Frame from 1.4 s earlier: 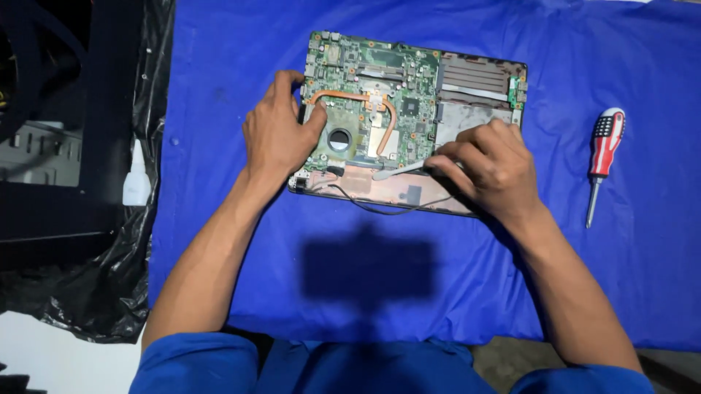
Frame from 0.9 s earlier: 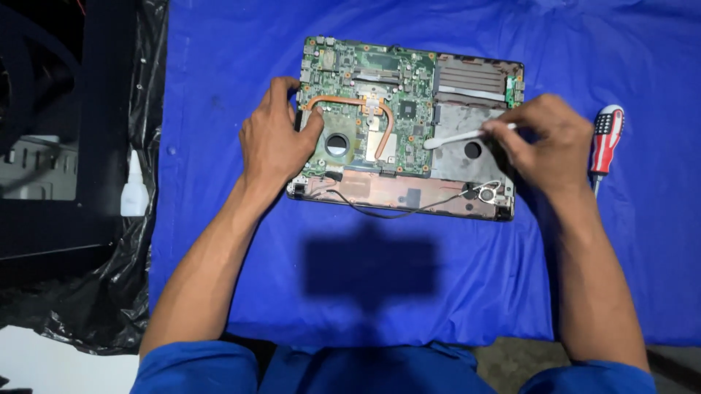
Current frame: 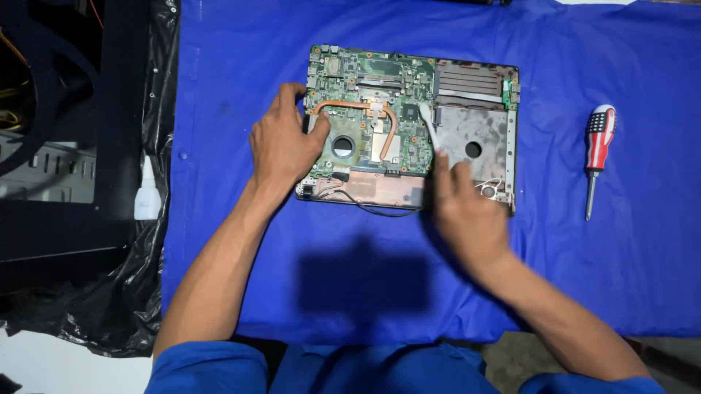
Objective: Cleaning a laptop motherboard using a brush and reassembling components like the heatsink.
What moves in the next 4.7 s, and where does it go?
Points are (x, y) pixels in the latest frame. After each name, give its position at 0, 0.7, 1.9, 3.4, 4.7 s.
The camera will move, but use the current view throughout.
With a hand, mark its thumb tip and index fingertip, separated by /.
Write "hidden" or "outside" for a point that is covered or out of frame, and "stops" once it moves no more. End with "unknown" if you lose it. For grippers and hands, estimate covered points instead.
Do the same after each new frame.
white and pink toothbrush: (436, 142) (432, 124) (425, 93) (372, 29) (337, 110)
right hand: (449, 186)/(440, 156) (431, 168)/(433, 138) (430, 127)/(428, 103) outside (352, 146)/(343, 115)

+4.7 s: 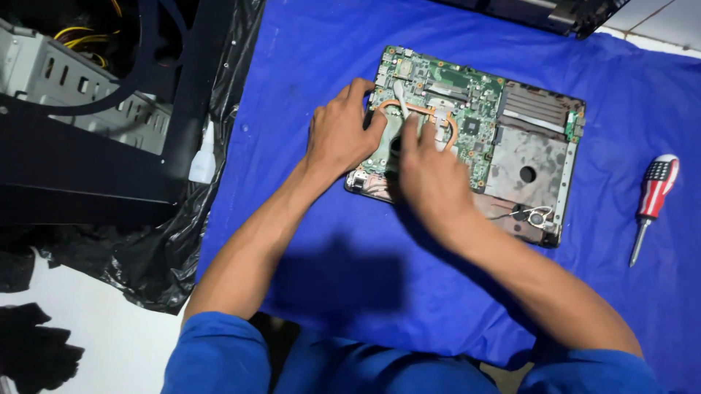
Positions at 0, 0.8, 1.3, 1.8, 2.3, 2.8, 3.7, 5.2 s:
white and pink toothbrush: (407, 115) (436, 57) (439, 57) (415, 113) (404, 109) (412, 166) (481, 187) (551, 137)
left hand: (382, 111)/(373, 88) (375, 112)/(371, 86) (377, 115)/(373, 88) (371, 153)/(369, 108) (371, 155)/(374, 92) (358, 128)/(389, 104) (374, 151)/(391, 108) (372, 152)/(378, 87)
right hand: (416, 152)/(412, 120) (470, 69)/(446, 51) (463, 70)/(442, 52) (458, 138)/(434, 117) (433, 111)/(414, 99) (454, 183)/(424, 162) (509, 193)/(495, 183) (561, 160)/(588, 154)

